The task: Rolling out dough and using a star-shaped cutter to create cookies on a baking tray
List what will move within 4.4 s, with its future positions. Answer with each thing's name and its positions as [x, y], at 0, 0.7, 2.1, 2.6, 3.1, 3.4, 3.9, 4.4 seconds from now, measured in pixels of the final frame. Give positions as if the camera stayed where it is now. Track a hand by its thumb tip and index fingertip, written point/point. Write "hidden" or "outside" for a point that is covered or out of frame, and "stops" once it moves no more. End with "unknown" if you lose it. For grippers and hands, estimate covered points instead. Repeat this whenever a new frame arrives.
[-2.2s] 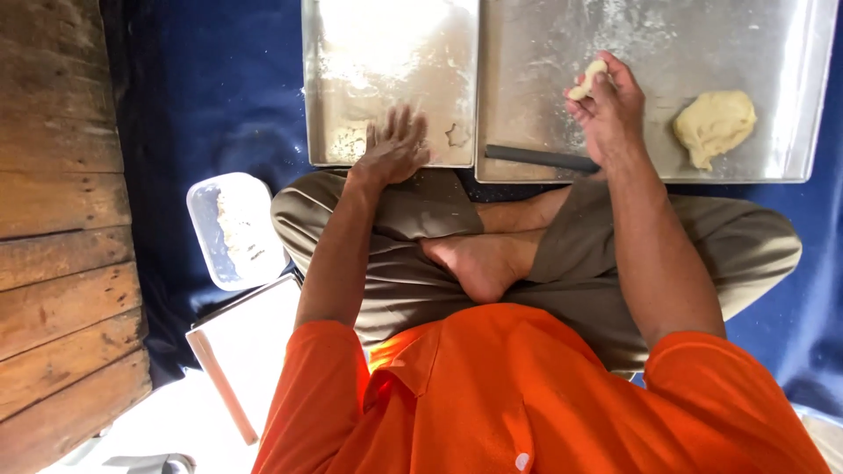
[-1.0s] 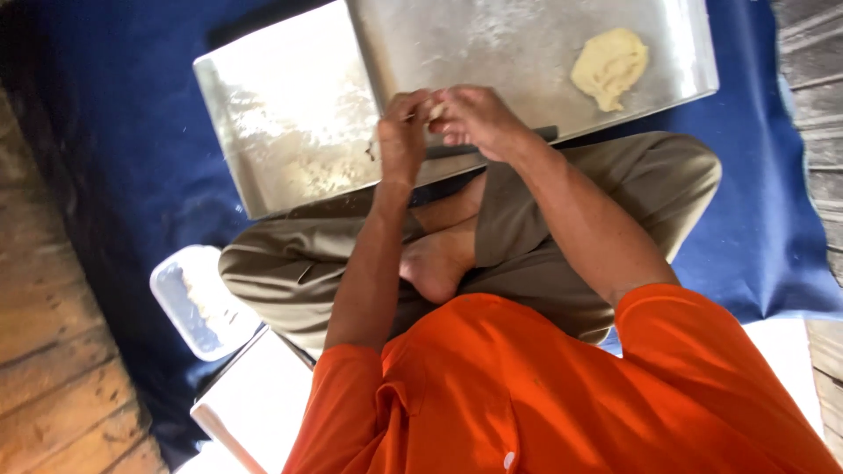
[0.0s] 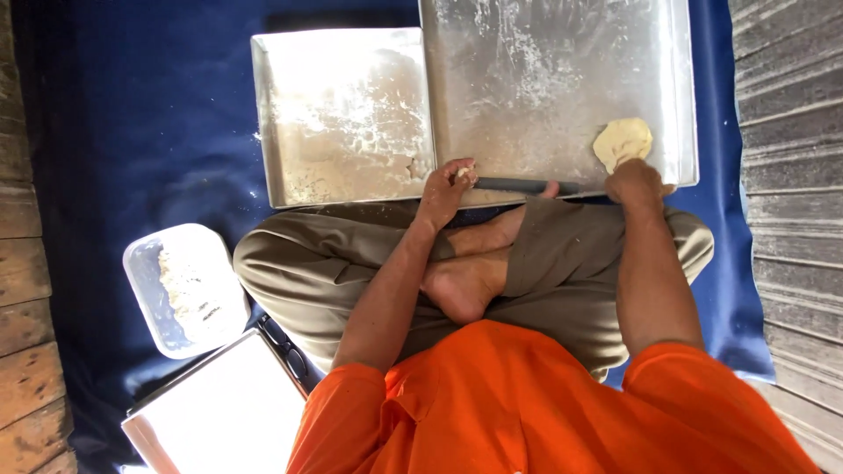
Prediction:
small piece of dough: [464, 172] [464, 176] [488, 162] [489, 154] [501, 147] [496, 143] [489, 143] [502, 138]
left hand: [473, 174]/[473, 161] [477, 182]/[469, 161] [484, 164]/[485, 156] [482, 153]/[483, 141] [490, 150]/[495, 135] [483, 153]/[491, 137] [489, 143]/[489, 139] [496, 139]/[499, 139]
right hand: [613, 179]/[629, 178] [594, 174]/[591, 189] [507, 157]/[504, 149] [497, 163]/[503, 138] [515, 138]/[508, 130] [505, 149]/[509, 123] [500, 151]/[503, 136] [521, 136]/[510, 129]

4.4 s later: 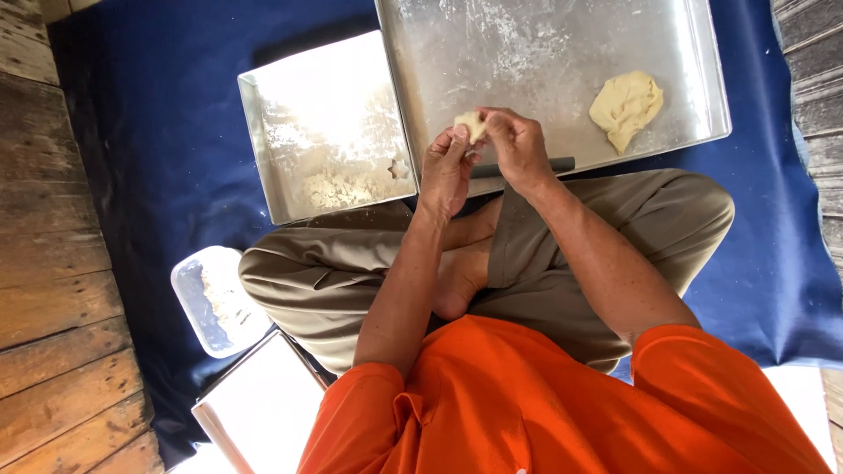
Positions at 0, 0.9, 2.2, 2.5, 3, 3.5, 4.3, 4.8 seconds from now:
left hand: [463, 128]/[469, 126] [456, 126]/[456, 115] [462, 136]/[457, 121] [472, 136]/[468, 123] [461, 125]/[474, 121] [462, 126]/[468, 120] [461, 134]/[457, 119] [449, 126]/[468, 123]
right hand: [486, 119]/[479, 114] [474, 137]/[474, 113] [473, 129]/[472, 120] [492, 116]/[481, 119] [486, 117]/[479, 140] [476, 131]/[475, 134] [480, 134]/[470, 120] [481, 121]/[471, 118]

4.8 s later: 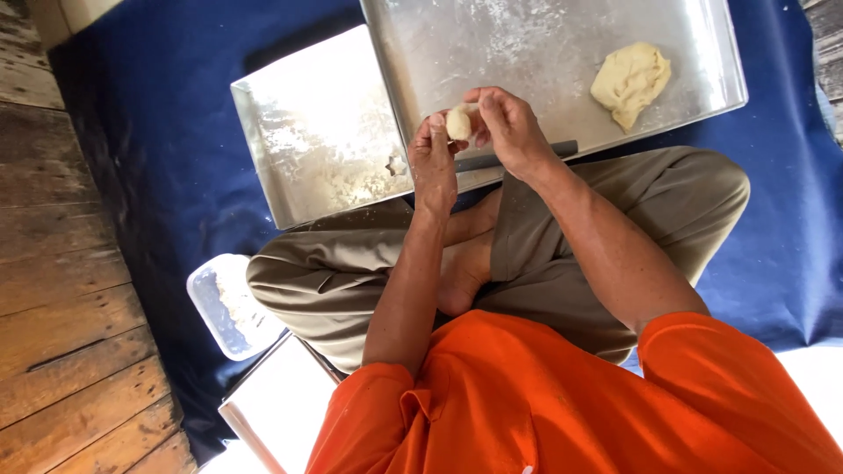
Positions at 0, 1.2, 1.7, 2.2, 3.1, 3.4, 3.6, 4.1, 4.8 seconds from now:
small piece of dough: [458, 122] [462, 109] [466, 105] [454, 117] [462, 119] [463, 109] [464, 116] [464, 103] [451, 113]
left hand: [438, 114]/[459, 109] [447, 118]/[456, 102] [450, 112]/[465, 98] [444, 117]/[458, 113] [447, 120]/[459, 117] [448, 110]/[458, 103] [450, 114]/[465, 110] [456, 121]/[459, 114] [443, 118]/[445, 104]
right hand: [472, 106]/[462, 103] [471, 112]/[470, 100] [469, 119]/[466, 127] [459, 124]/[468, 115] [475, 105]/[472, 113] [455, 132]/[461, 126] [452, 146]/[474, 121] [463, 113]/[473, 99] [472, 120]/[451, 92]

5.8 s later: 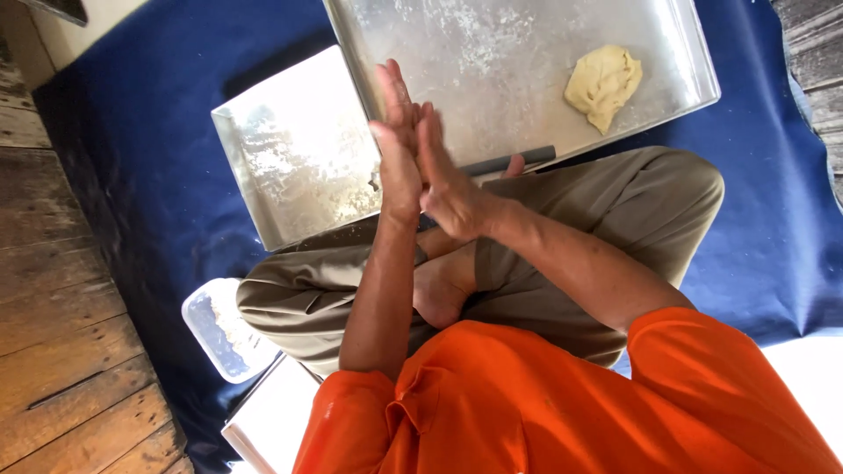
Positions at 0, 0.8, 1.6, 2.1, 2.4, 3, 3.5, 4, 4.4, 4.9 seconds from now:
small piece of dough: hidden hidden hidden [427, 135] [422, 139] [469, 124] [469, 116] [469, 109] stops
dark gray rolling pin: [494, 166] [494, 166] [494, 166] [494, 166] [480, 164] [486, 65] [492, 55] [479, 89] [473, 123] [477, 104]
left hand: [371, 128]/[382, 72] [433, 172]/[464, 104] [446, 160]/[448, 116] [411, 121]/[441, 121] [421, 141]/[419, 121] [473, 139]/[472, 119] [500, 143]/[485, 103] [464, 153]/[463, 123] [451, 142]/[452, 126] [455, 118]/[445, 97]
right hand: [432, 195]/[426, 122] [481, 142]/[496, 59] [447, 139]/[462, 69] [480, 137]/[482, 142] [485, 175]/[484, 164] [498, 78]/[497, 55] [504, 73]/[501, 53] [497, 95]/[492, 80] [506, 127]/[485, 117] [494, 129]/[485, 97]

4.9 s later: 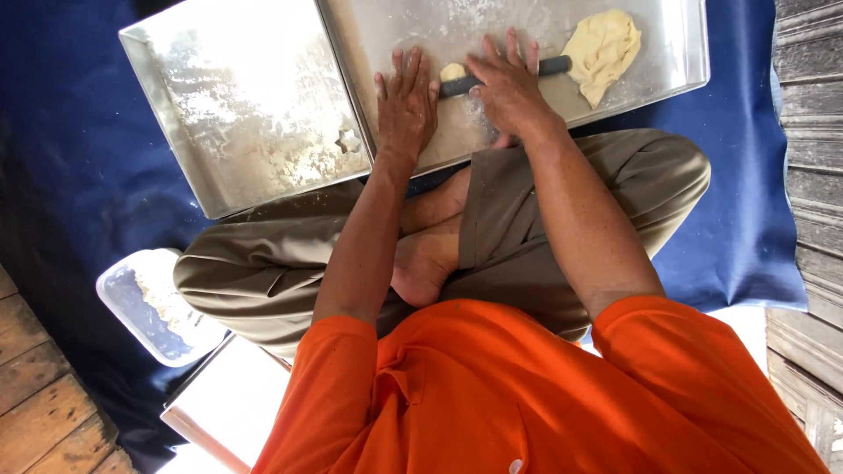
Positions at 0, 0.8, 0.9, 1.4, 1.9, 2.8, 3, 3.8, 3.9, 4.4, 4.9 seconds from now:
dark gray rolling pin: [485, 79] [483, 71] [483, 69] [479, 39] [476, 50] [468, 65] [475, 59] [477, 92] [477, 82] [476, 57] [475, 85]
left hand: [435, 85]/[425, 58] [460, 93]/[429, 37] [459, 94]/[425, 33] [441, 37]/[427, 3] [440, 40]/[421, 5] [442, 80]/[441, 64] [446, 81]/[445, 59] [452, 111]/[436, 67] [451, 96]/[434, 55] [446, 44]/[429, 8] [441, 101]/[428, 59]
right hand: [476, 101]/[468, 62] [478, 75]/[474, 25] [476, 71]/[474, 20] [462, 10]/outside [460, 17]/outside [470, 45]/[464, 20] [473, 39]/[466, 10] [474, 93]/[476, 52] [470, 78]/[475, 36] [465, 24]/outside [472, 73]/[480, 32]

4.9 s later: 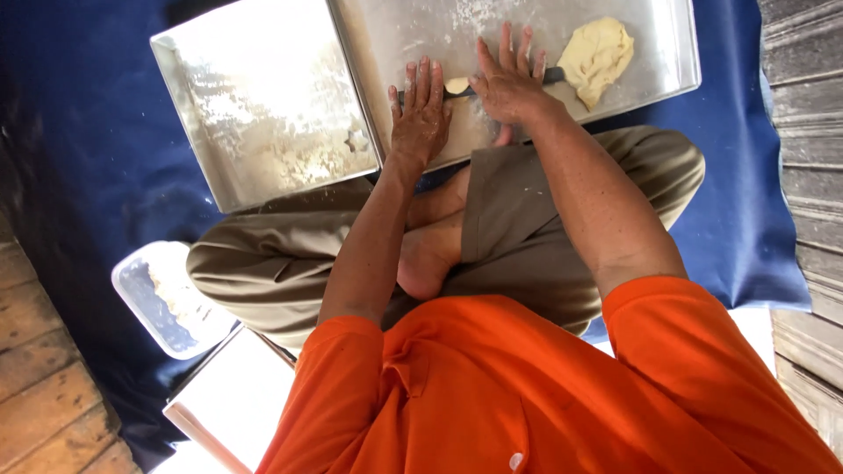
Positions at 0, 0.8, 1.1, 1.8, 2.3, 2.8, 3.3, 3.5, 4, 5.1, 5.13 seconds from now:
small piece of dough: [457, 86] [454, 76] [456, 71] [454, 87] [454, 87] [467, 85] [477, 83] [478, 83] [453, 82] stops
dark gray rolling pin: [479, 87] [475, 80] [472, 82] [474, 78] [472, 101] [539, 6] [534, 5] [535, 10] [523, 14] [471, 85] [471, 84]
left hand: [447, 106]/[435, 67] [448, 97]/[453, 82] [449, 90]/[450, 68] [457, 102]/[456, 65] [445, 121]/[430, 78] [463, 106]/[470, 75] [465, 110]/[475, 79] [463, 95]/[475, 76] [451, 85]/[454, 60] [439, 126]/[418, 88] [441, 122]/[418, 85]
right hand: [477, 79]/[485, 41] [483, 76]/[479, 78] [479, 82]/[476, 81] [481, 67]/[472, 53] [492, 110]/[477, 99] [531, 22]/[540, 2] [525, 14]/outside [523, 21]/outside [511, 29]/[519, 6] [478, 90]/[478, 56] [477, 87]/[478, 53]

